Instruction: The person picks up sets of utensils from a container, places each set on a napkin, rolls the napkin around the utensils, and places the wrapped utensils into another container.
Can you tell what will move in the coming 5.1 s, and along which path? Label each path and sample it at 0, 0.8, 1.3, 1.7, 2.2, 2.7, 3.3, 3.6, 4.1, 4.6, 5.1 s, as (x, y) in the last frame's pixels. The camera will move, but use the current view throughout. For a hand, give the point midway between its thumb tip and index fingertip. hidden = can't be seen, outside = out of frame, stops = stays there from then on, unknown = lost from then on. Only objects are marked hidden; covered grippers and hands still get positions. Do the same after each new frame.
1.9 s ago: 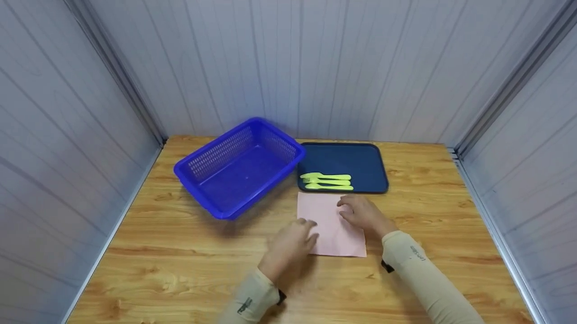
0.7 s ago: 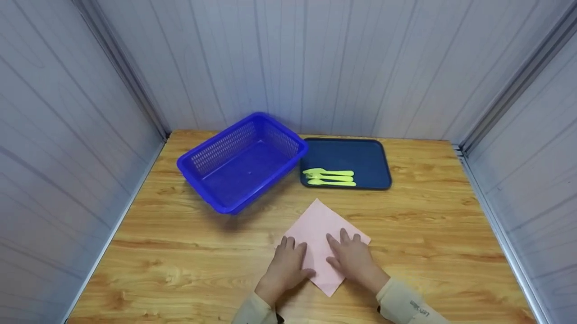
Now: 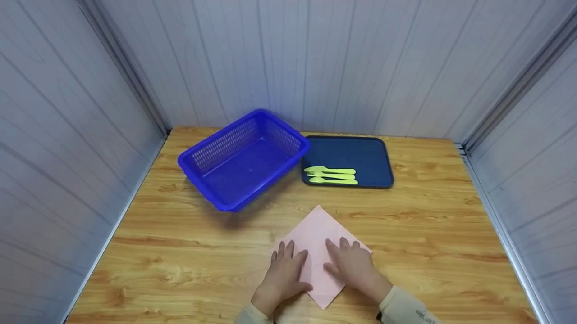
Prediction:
yellow plastic spoon: (333, 181) (330, 181) (336, 181) (336, 185) (316, 227) (312, 238) (310, 238) (308, 242) (308, 243) stops
right hand: (324, 248) (333, 182) (340, 182) (334, 192) (311, 224) (305, 234) (304, 238) (301, 240) (302, 237) (329, 181) (329, 175)

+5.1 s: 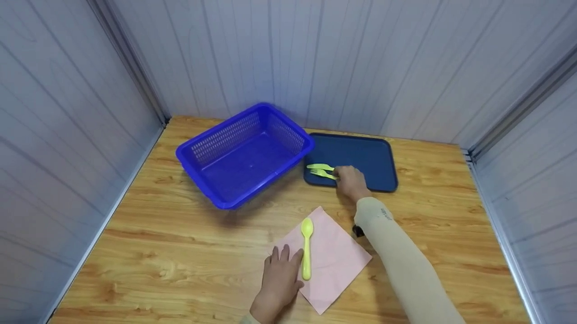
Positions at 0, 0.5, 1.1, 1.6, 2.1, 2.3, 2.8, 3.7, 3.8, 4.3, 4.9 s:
yellow plastic fork: (333, 176) (335, 175) (341, 185) (330, 217) (323, 242) (321, 246) (318, 249) stops
right hand: (332, 175) (333, 174) (338, 187) (326, 212) (316, 233) (313, 239) (312, 242) (312, 241) (312, 239) (330, 188) (341, 174)

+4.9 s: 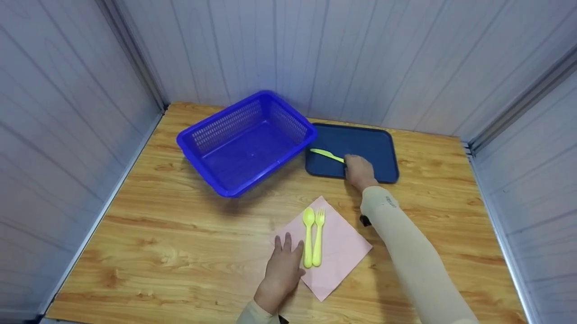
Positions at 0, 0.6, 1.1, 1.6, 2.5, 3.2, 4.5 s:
yellow plastic knife: (335, 157) (351, 159) (358, 179) (355, 199) (327, 235) stops
right hand: (342, 164) (347, 164) (358, 183) (349, 200) (322, 236) (322, 249) (324, 279)

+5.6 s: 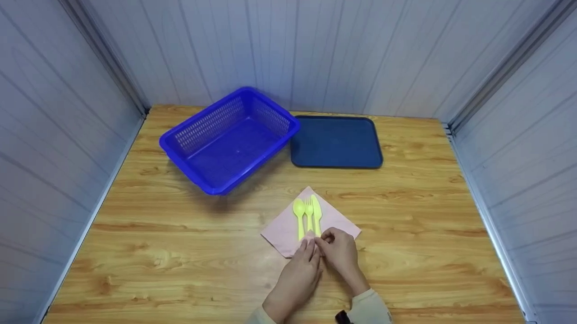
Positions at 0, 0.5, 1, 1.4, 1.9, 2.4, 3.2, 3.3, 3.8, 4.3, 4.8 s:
pink napkin: (311, 232) (311, 230) (310, 231) (309, 230) (301, 228) (300, 228) stops
left hand: (317, 255) (318, 257) (319, 257) (318, 255) (315, 252) (315, 254) (302, 261) (300, 262) (301, 260) (269, 223) (264, 228)
right hand: (316, 237) (342, 220) (338, 225) (326, 241) (310, 242) (311, 244) (304, 241) (303, 239) (295, 229) (293, 230) unknown

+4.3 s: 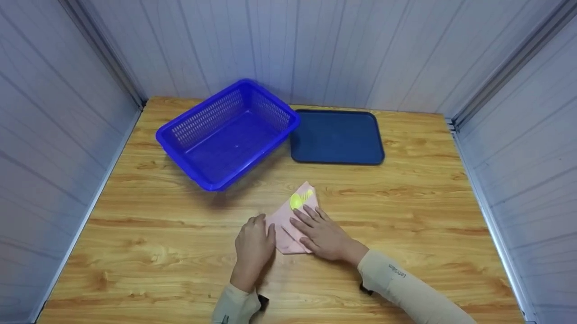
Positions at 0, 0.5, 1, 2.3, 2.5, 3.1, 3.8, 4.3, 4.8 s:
pink napkin: (296, 222) (296, 222) (298, 220) (304, 216) stops
left hand: (267, 220) (263, 224) (280, 216) (298, 211) (294, 224) (301, 236) (302, 228) (308, 227) (306, 219)

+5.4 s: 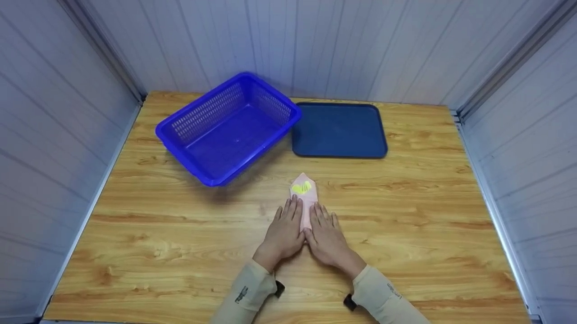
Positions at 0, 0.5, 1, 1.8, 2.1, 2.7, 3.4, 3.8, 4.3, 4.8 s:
pink napkin: (306, 209) (305, 208) (306, 208) (306, 209) (307, 208) (306, 207) (309, 197) (299, 192) (258, 144) (231, 126)
yellow plastic spoon: (298, 189) (298, 189) (299, 189) (301, 189) (303, 188) (299, 187) (298, 180) (287, 169) (239, 125) hidden
yellow plastic knife: (307, 184) (307, 184) (308, 185) (308, 185) (308, 186) (307, 181) (307, 172) (297, 163) (248, 117) hidden
left hand: (301, 213) (297, 210) (297, 203) (301, 212) (306, 211) (310, 206) (313, 200) (301, 192) (258, 142) (231, 130)

